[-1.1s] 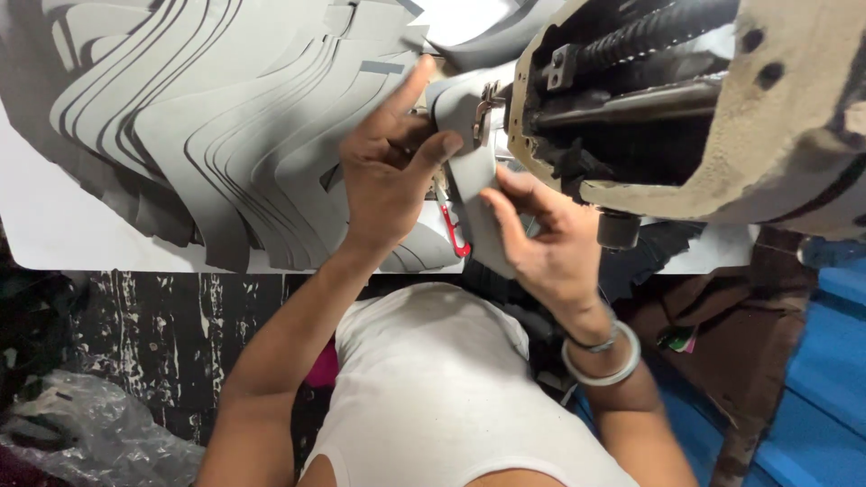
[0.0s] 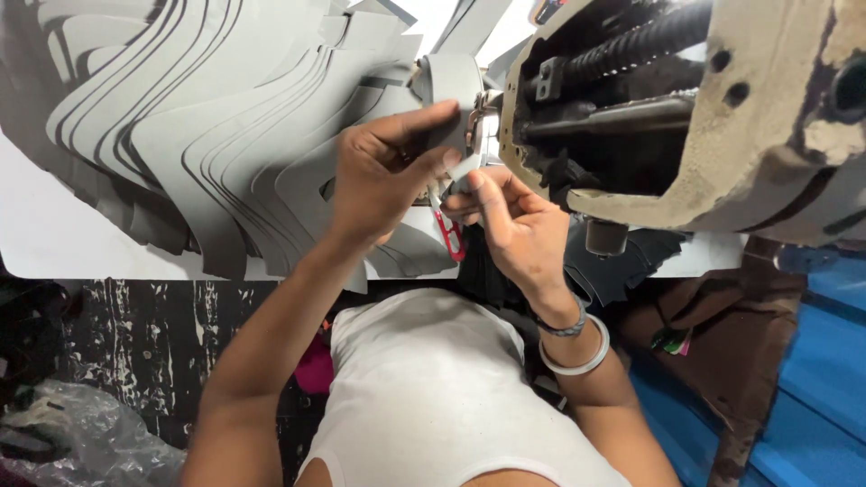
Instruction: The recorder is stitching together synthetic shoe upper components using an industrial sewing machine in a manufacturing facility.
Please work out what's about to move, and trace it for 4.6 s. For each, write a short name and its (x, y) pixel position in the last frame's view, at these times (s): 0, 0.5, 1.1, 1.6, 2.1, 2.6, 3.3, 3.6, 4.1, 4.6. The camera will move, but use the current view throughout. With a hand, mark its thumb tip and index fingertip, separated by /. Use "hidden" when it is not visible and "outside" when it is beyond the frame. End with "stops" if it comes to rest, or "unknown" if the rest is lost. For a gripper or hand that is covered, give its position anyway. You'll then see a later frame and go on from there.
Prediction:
curved gray shoe upper strip: (453, 97) (445, 81) (445, 81) (445, 81) (445, 81) (445, 81) (445, 81) (445, 81) (445, 81) hidden
curved gray shoe upper strip: hidden hidden (358, 156) (433, 207) (441, 241) (451, 271) (413, 256) (410, 242) (427, 214) (449, 180)
left hand: (454, 155)/(453, 110) (405, 146)/(376, 103) (324, 185)/(317, 171) (409, 231)/(425, 209) (435, 215)/(431, 191) (464, 225)/(457, 182) (450, 190)/(450, 148) (425, 189)/(432, 174) (430, 182)/(435, 155) (434, 198)/(440, 186)
right hand: (479, 178)/(462, 184) (550, 212)/(563, 219) (560, 233)/(569, 225) (469, 251)/(460, 242) (463, 324)/(458, 309) (452, 365)/(455, 350) (399, 338)/(400, 324) (396, 325)/(397, 313) (432, 291)/(434, 277) (484, 232)/(488, 205)

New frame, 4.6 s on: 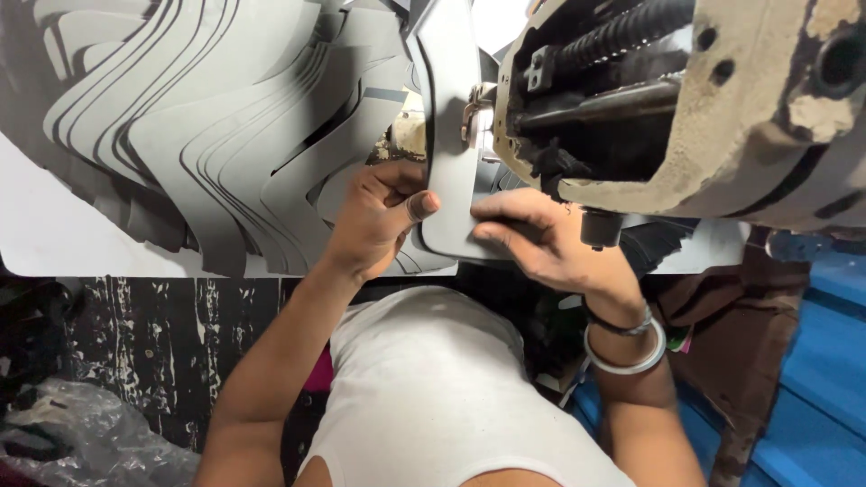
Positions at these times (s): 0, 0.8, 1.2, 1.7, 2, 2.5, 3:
curved gray shoe upper strip: (451, 183) (459, 152) (464, 161) (465, 162) (462, 158) (469, 178) (461, 173)
left hand: (436, 201)/(442, 188) (442, 137)/(434, 112) (455, 153)/(445, 109) (459, 183)/(449, 165) (457, 173)/(449, 163) (459, 139)/(454, 102) (455, 157)/(451, 115)
right hand: (486, 235)/(490, 208) (528, 192)/(512, 157) (509, 200)/(508, 172) (538, 192)/(547, 186) (545, 195)/(532, 180) (520, 212)/(501, 196) (486, 210)/(486, 200)

